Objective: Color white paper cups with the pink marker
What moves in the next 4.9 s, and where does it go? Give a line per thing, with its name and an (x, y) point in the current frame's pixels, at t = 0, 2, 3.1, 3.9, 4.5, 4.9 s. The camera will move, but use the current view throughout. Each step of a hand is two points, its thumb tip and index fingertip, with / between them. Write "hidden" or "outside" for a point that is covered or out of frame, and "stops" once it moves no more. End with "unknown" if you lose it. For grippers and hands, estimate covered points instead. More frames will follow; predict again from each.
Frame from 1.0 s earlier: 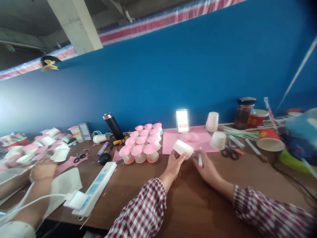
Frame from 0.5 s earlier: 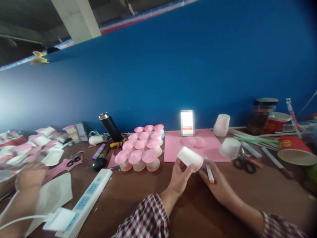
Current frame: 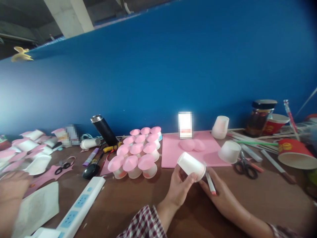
white paper cup with pink patch: (191, 166) (187, 163) (187, 163) (189, 155) (195, 155) (195, 155)
white marker with pink end: (211, 183) hidden (224, 193) (204, 176) (218, 170) (210, 169)
left hand: (196, 172)/(192, 164) (190, 169)/(189, 165) (189, 168)/(188, 164) (188, 168)/(186, 163) (190, 168)/(190, 172) (191, 169)/(191, 171)

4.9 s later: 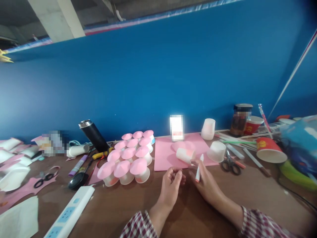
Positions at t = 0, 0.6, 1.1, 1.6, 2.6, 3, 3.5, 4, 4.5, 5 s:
white paper cup with pink patch: (185, 155) (180, 159) (175, 165) (178, 167) (178, 167) (180, 165) (179, 166) (176, 166) stops
white marker with pink end: (200, 169) (199, 176) (195, 185) (204, 172) (200, 174) (201, 173) (199, 174) (199, 174) (200, 178) (207, 184)
left hand: (182, 170)/(183, 172) (174, 166)/(180, 169) (167, 162)/(180, 162) (172, 167)/(176, 165) (176, 168)/(178, 163) (174, 167)/(176, 162) (175, 167)/(175, 161) (174, 167)/(175, 160) (171, 166)/(175, 163) (171, 165)/(175, 162)
right hand: (191, 170)/(190, 162) (188, 180)/(187, 171) (187, 187)/(182, 182) (194, 172)/(195, 164) (188, 176)/(190, 168) (191, 172)/(192, 165) (190, 173)/(190, 165) (190, 174)/(190, 166) (192, 180)/(190, 169) (201, 183)/(194, 173)

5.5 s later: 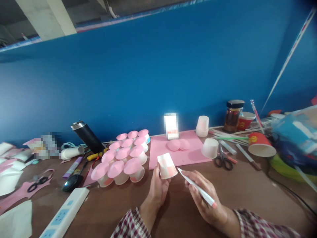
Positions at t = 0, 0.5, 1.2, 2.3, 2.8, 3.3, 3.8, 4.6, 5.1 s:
white marker with pink end: (197, 188) (196, 186) (195, 187) (195, 180) (193, 179) (194, 176) (189, 175) stops
left hand: (159, 160)/(167, 161) (160, 161)/(168, 161) (161, 160)/(168, 162) (167, 165)/(171, 159) (168, 165)/(171, 161) (166, 165)/(167, 158) stops
right hand: (191, 183)/(182, 174) (190, 182)/(187, 179) (188, 185)/(184, 181) (188, 177)/(184, 171) (187, 177)/(183, 170) (187, 176)/(183, 168) (183, 180)/(180, 168) stops

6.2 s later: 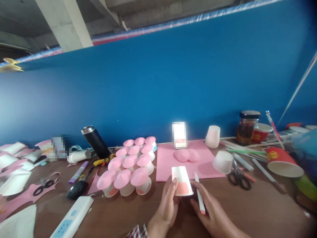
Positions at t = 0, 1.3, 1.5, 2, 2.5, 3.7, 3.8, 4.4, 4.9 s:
white marker with pink end: (200, 194) (199, 194) (199, 193) (199, 193) (199, 193) (216, 197) stops
left hand: (175, 180)/(178, 173) (175, 179)/(178, 174) (175, 179)/(178, 174) (175, 179)/(178, 173) (175, 180)/(178, 173) (168, 173)/(178, 173) stops
right hand: (194, 200)/(188, 184) (194, 199)/(188, 183) (194, 199)/(188, 183) (194, 200)/(189, 183) (194, 199)/(189, 184) (210, 195)/(201, 182) (211, 195)/(201, 184) (213, 196)/(204, 184) (212, 195)/(203, 186)

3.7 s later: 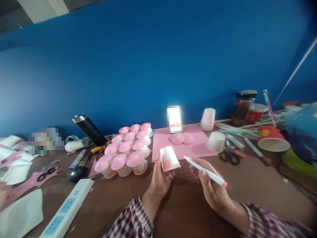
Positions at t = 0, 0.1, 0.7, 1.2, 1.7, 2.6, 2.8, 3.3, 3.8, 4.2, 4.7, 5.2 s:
white paper cup with pink patch: (169, 159) (170, 159) (170, 159) (170, 159) (172, 158) (171, 160) (171, 160) (173, 161) (170, 160) (168, 161) (176, 165) (177, 165)
white marker with pink end: (205, 171) (206, 172) (208, 172) (207, 171) (205, 171) (202, 173) (203, 173) (204, 177) (202, 195) (201, 201) (204, 185) (202, 185)
left hand: (161, 154)/(171, 154) (161, 154)/(172, 154) (163, 155)/(172, 155) (163, 155)/(170, 154) (166, 156)/(171, 154) (164, 154)/(173, 156) (164, 154)/(172, 156) (165, 155)/(174, 156) (162, 154)/(173, 155) (166, 156)/(176, 154) (165, 156)/(175, 157) (174, 167)/(169, 155)
right hand: (200, 170)/(192, 160) (200, 170)/(193, 161) (203, 170)/(195, 162) (201, 170)/(194, 163) (200, 170)/(193, 163) (196, 172)/(190, 163) (197, 173)/(190, 165) (197, 176)/(191, 168) (194, 190)/(189, 184) (192, 198)/(186, 189) (196, 182)/(190, 177) (193, 181)/(188, 177)

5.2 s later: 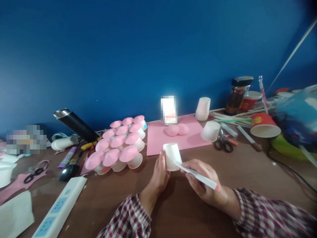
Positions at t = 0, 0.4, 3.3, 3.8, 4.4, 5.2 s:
white marker with pink end: (197, 175) (196, 175) (203, 166) (204, 162) stops
left hand: (169, 159)/(164, 147) (170, 151)/(173, 154) (164, 157)/(171, 157) unknown
right hand: (188, 172)/(183, 168) (186, 172)/(182, 169) (192, 163)/(189, 161) (193, 159)/(192, 159) stops

